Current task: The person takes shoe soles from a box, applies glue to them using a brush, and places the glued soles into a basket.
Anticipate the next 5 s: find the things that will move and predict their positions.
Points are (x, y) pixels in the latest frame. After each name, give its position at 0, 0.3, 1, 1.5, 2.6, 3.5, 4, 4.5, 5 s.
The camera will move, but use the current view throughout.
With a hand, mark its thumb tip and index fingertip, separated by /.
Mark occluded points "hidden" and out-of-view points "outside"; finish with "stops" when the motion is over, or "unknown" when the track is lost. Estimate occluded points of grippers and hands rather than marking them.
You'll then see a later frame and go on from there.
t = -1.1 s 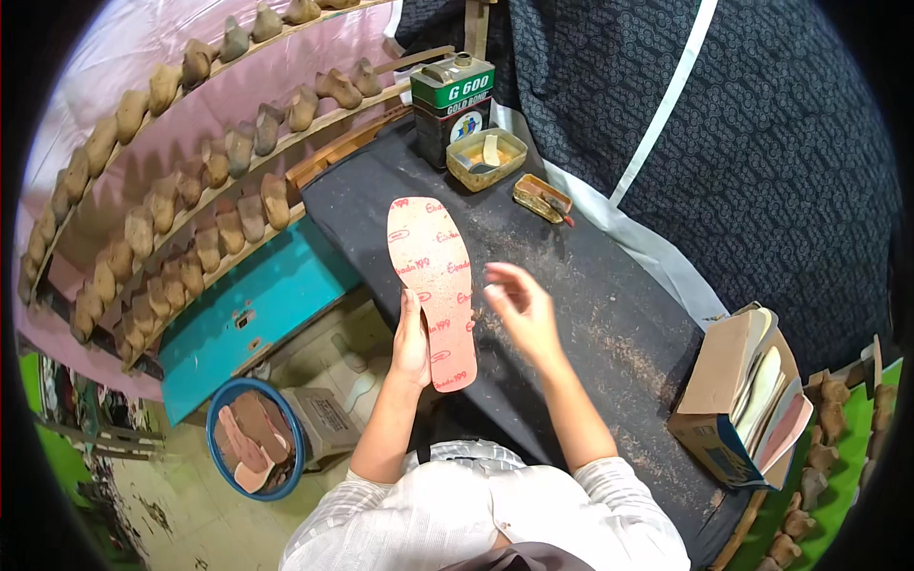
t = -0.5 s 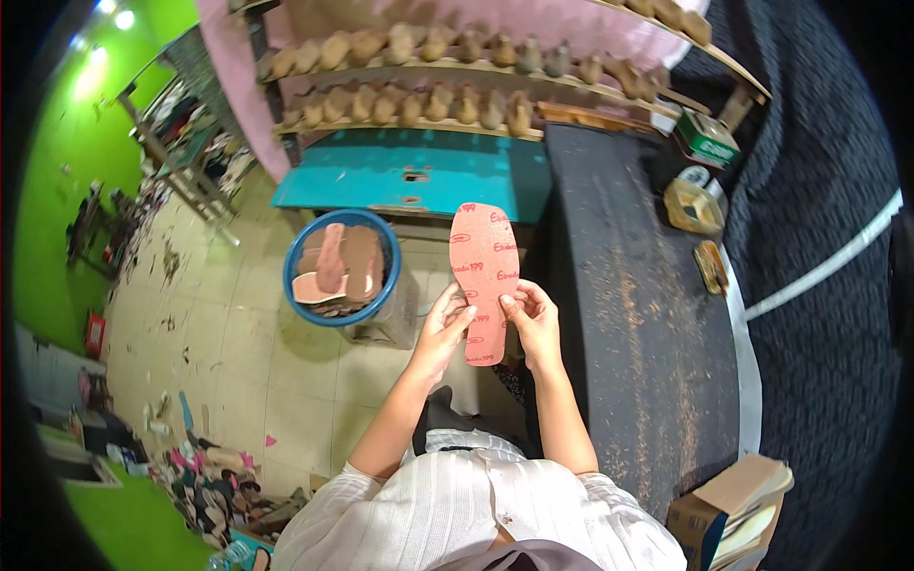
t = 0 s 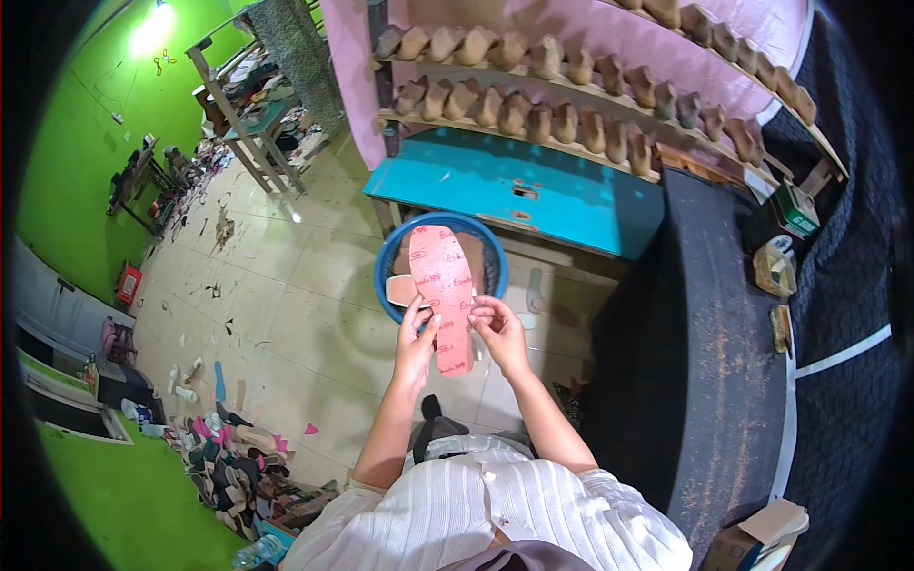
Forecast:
pink sole with red lettering: (447, 297) (390, 279) (407, 266) stops
plain brown sole: outside outside outside outside outside outside outside hidden (748, 495)
left hand: (439, 315)/(425, 294) (381, 292)/(369, 272) (404, 275)/(393, 258) (407, 278)/(395, 263) (567, 373)/(564, 370) (717, 544)/(718, 541) (742, 540)/(745, 538) (738, 525)/(740, 523) (727, 494)/(737, 476)
right hand: (469, 318)/(473, 300) (406, 303)/(410, 286) (412, 284)/(417, 269) (414, 279)/(418, 270) (603, 458)/(607, 466) outside outside unknown

